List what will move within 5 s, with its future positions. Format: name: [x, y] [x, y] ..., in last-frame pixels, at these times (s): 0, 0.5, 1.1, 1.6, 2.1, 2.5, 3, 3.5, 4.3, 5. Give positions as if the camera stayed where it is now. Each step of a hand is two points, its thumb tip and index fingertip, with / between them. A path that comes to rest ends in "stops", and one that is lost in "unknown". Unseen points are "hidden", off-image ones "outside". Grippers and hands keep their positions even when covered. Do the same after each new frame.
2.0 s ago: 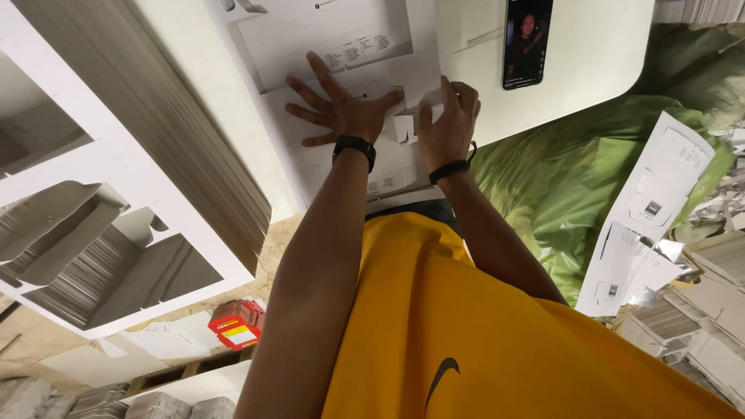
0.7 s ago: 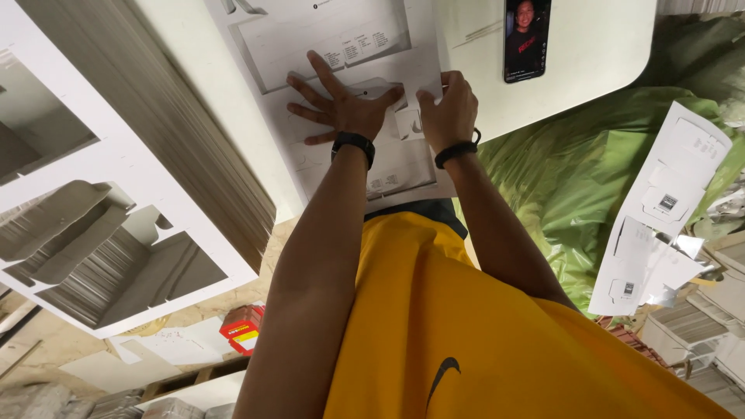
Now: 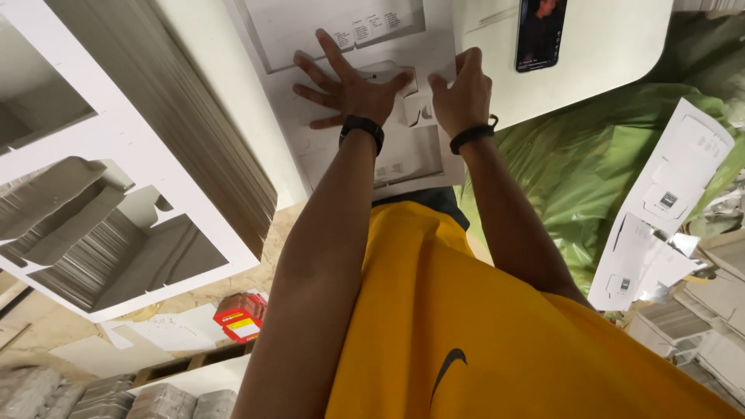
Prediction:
white cardboard cut-out frames: [355, 56] [354, 59] [351, 58] [351, 59] [349, 59] [350, 55] [353, 56] [349, 55] [353, 59] [331, 72]
bunch of white die-cut box blanks: [367, 114] [367, 116] [366, 115] [366, 114] [365, 114] [363, 114] [367, 115] [366, 113] [367, 118] [379, 125]
left hand: [415, 77]/[316, 39] [415, 77]/[315, 40] [414, 78]/[315, 42] [414, 79]/[315, 41] [407, 84]/[315, 42] [395, 89]/[312, 42] [413, 78]/[316, 41] [411, 82]/[316, 41] [409, 78]/[313, 38] [317, 158]/[332, 104]
right hand: [437, 78]/[455, 72] [430, 80]/[466, 53] [429, 83]/[457, 69] [427, 76]/[442, 70] [413, 88]/[427, 82] [418, 79]/[433, 89] [430, 74]/[455, 56] [423, 77]/[439, 74] [422, 74]/[431, 67] [309, 162]/[317, 125]

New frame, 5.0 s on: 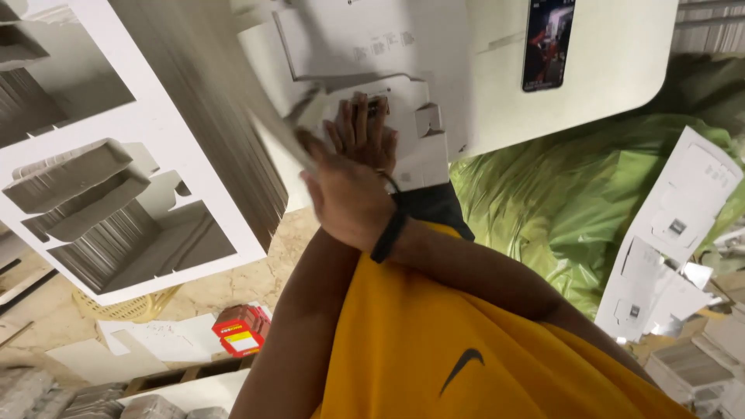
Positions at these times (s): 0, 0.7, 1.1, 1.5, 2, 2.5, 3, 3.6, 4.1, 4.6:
white cardboard cut-out frames: [338, 72] [367, 70] [367, 74] [364, 75] [363, 74] [362, 77] [363, 76] [365, 78] stops
bunch of white die-cut box blanks: [382, 128] [374, 133] [378, 140] [376, 140] [373, 135] stops
left hand: [321, 156]/[339, 108] [303, 119]/[279, 107] [300, 100]/[294, 105] [301, 101]/[300, 114] [306, 100]/[301, 103] [307, 89]/[314, 96] [314, 130]/[295, 119] [311, 146]/[302, 134] [310, 147]/[302, 138] [311, 149]/[301, 144]
right hand: [313, 156]/[322, 122] [419, 107]/[473, 57] [427, 104]/[474, 53] [326, 124]/[339, 146] [321, 119]/[334, 134] [326, 118]/[333, 134] [315, 128]/[328, 139] [315, 147]/[330, 158] [309, 155]/[333, 172] [309, 149]/[329, 168]

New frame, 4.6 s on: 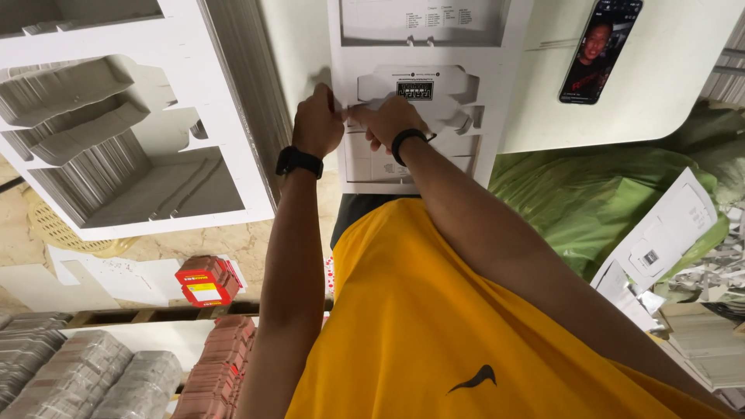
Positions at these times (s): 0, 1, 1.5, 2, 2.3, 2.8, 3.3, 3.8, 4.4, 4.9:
white cardboard cut-out frames: [419, 56] [434, 56] [449, 50] [490, 63] [479, 80] [560, 142] [575, 198] [473, 253] outside outside
bunch of white die-cut box blanks: [414, 114] [417, 116] [415, 108] [433, 113] stops
left hand: [345, 113]/[335, 105] [368, 123]/[348, 111] [380, 130]/[362, 114] [427, 153]/[415, 141] [400, 141]/[378, 134] [412, 194]/[368, 148] [465, 146]/[450, 108] [362, 230]/[320, 169] outside outside
right hand: [350, 114]/[366, 138] [380, 151]/[389, 165] [402, 136]/[400, 131] [500, 79]/[512, 40] [524, 81]/[541, 41] [630, 111]/[655, 92] [682, 171]/[703, 171] [608, 176]/[683, 137] [196, 134]/[148, 53] [121, 107]/[73, 12]

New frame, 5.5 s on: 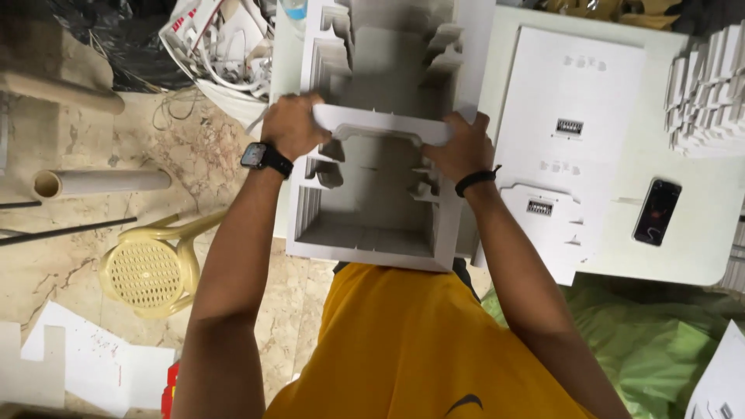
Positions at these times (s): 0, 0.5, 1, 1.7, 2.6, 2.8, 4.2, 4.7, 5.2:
bunch of white die-cut box blanks: [541, 230] [541, 230] [541, 230] [541, 230] [541, 230] [541, 230] [622, 231] outside hidden
left hand: [327, 133]/[322, 108] [324, 134]/[315, 106] [329, 135]/[321, 85] [322, 138]/[305, 75] [398, 151]/[375, 115] [488, 213]/[496, 183] outside outside outside
right hand: [419, 146]/[443, 122] [425, 144]/[423, 121] [424, 140]/[426, 120] [423, 143]/[424, 112] [527, 301]/[535, 297] [532, 275]/[525, 279] [707, 286]/[700, 282] outside outside

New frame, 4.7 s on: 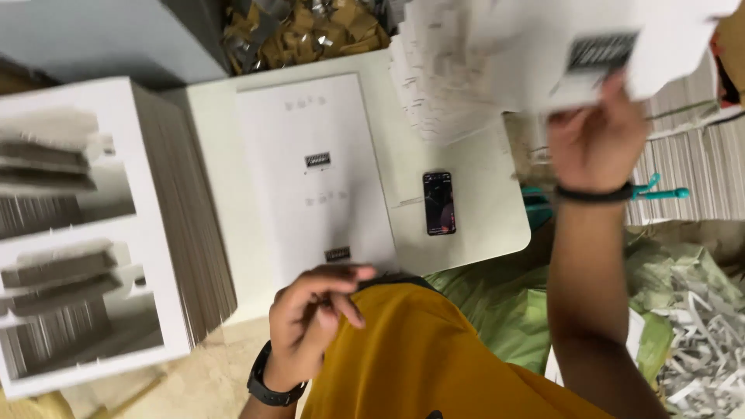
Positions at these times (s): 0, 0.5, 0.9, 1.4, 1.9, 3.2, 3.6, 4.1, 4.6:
left hand: [327, 308]/[352, 287] [309, 307]/[321, 288] [347, 295]/[343, 277] [277, 285]/[269, 268] [279, 281]/[280, 274] [287, 276]/[273, 274] [290, 277]/[275, 271] [284, 272]/[277, 271] [278, 280]/[271, 270]
right hand: [606, 78]/[602, 49] [568, 113]/[555, 108] [443, 241]/[439, 253] [382, 268]/[398, 250] [379, 277]/[395, 256] [393, 256]/[397, 250] [392, 256]/[397, 249] [393, 253]/[404, 243] [391, 255]/[402, 246]

